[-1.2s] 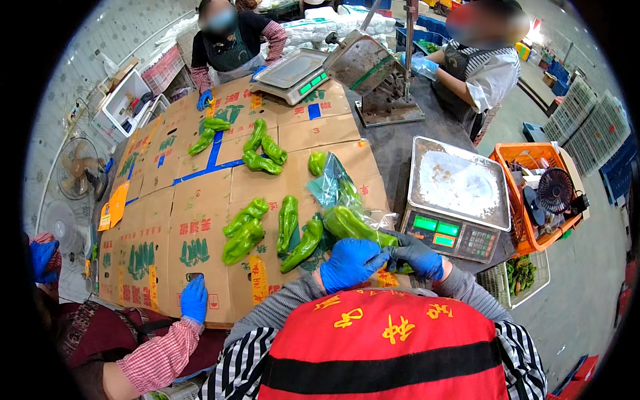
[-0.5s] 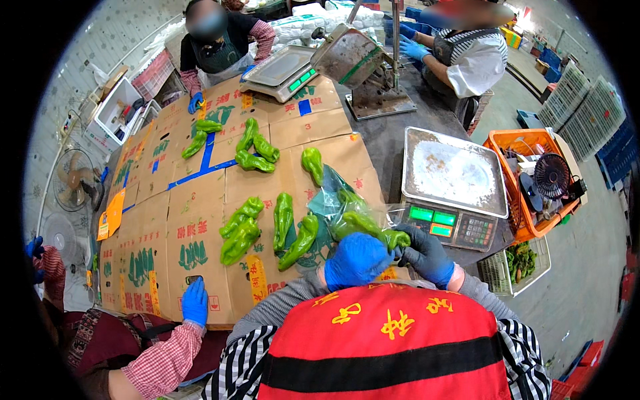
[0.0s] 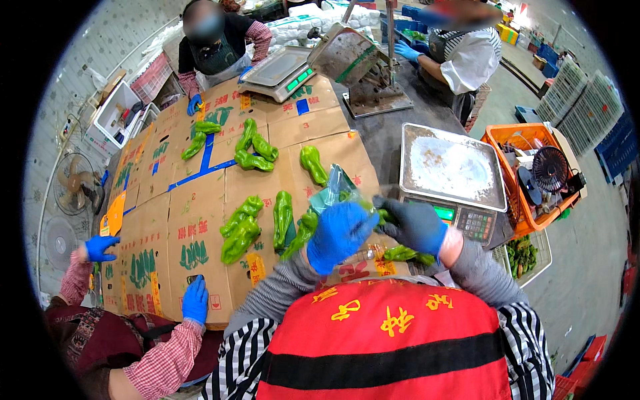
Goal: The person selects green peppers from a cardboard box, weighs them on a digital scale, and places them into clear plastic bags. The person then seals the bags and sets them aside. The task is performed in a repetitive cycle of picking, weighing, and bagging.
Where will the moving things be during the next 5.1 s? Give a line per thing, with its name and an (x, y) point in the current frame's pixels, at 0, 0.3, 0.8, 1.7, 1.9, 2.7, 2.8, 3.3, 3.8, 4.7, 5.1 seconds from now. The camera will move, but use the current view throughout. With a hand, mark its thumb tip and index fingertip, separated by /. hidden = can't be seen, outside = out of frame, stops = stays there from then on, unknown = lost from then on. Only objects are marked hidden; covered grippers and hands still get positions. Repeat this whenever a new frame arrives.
clear plastic bag of green peppers: (348, 202) (336, 199) (332, 196) (327, 192) (339, 201) (385, 121) stops
thick green pepper: (408, 255) (408, 255) (408, 255) (408, 255) (408, 255) (408, 255) (408, 255) (408, 255) (399, 251) (306, 211) (306, 211)
long curved green pepper: (302, 233) (302, 233) (302, 233) (302, 233) (302, 233) (302, 233) (302, 233) (302, 233) (302, 233) (282, 217) (283, 225)
long straight green pepper: (282, 219) (282, 219) (282, 219) (282, 219) (282, 219) (282, 219) (282, 219) (282, 219) (282, 219) (267, 203) (268, 212)
left hand: (375, 219)/(363, 226) (336, 157)/(333, 168) (296, 141)/(294, 156) (272, 107)/(282, 110) (325, 134)/(333, 138) (328, 233)/(334, 227) (337, 232)/(341, 229) (355, 247)/(355, 246) (350, 266)/(343, 255) (294, 225)/(270, 200) (353, 218)/(360, 208)
right hand: (380, 226)/(378, 200) (365, 194)/(359, 172) (367, 147)/(366, 159) (351, 157)/(337, 129) (337, 180)/(330, 163) (434, 95)/(431, 91) (434, 107)/(429, 102) (411, 199)/(400, 193) (409, 259)/(404, 231) (360, 227)/(350, 215) (369, 220)/(349, 216)

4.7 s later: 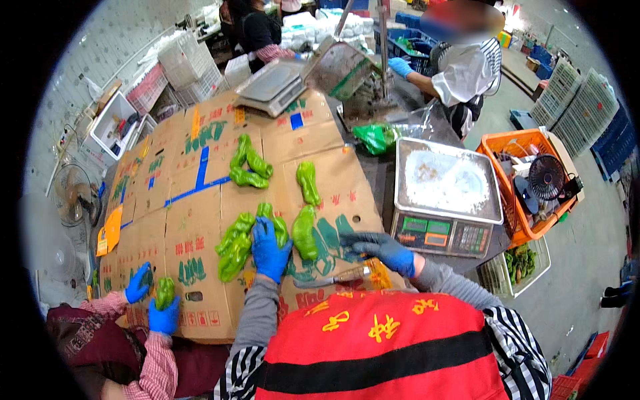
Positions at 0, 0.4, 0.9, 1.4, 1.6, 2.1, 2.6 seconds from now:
left hand: (291, 241)/(267, 216) (350, 237)/(356, 225) (324, 183)/(337, 191) (342, 212)/(348, 210) (339, 211)/(347, 218) (363, 225)/(376, 220) (393, 188)/(399, 186)
right hand: (357, 246)/(347, 233) (366, 240)/(345, 235) (351, 217)/(337, 198) (348, 217)/(344, 192) (339, 222)/(337, 219) (379, 225)/(359, 224) (411, 205)/(391, 191)

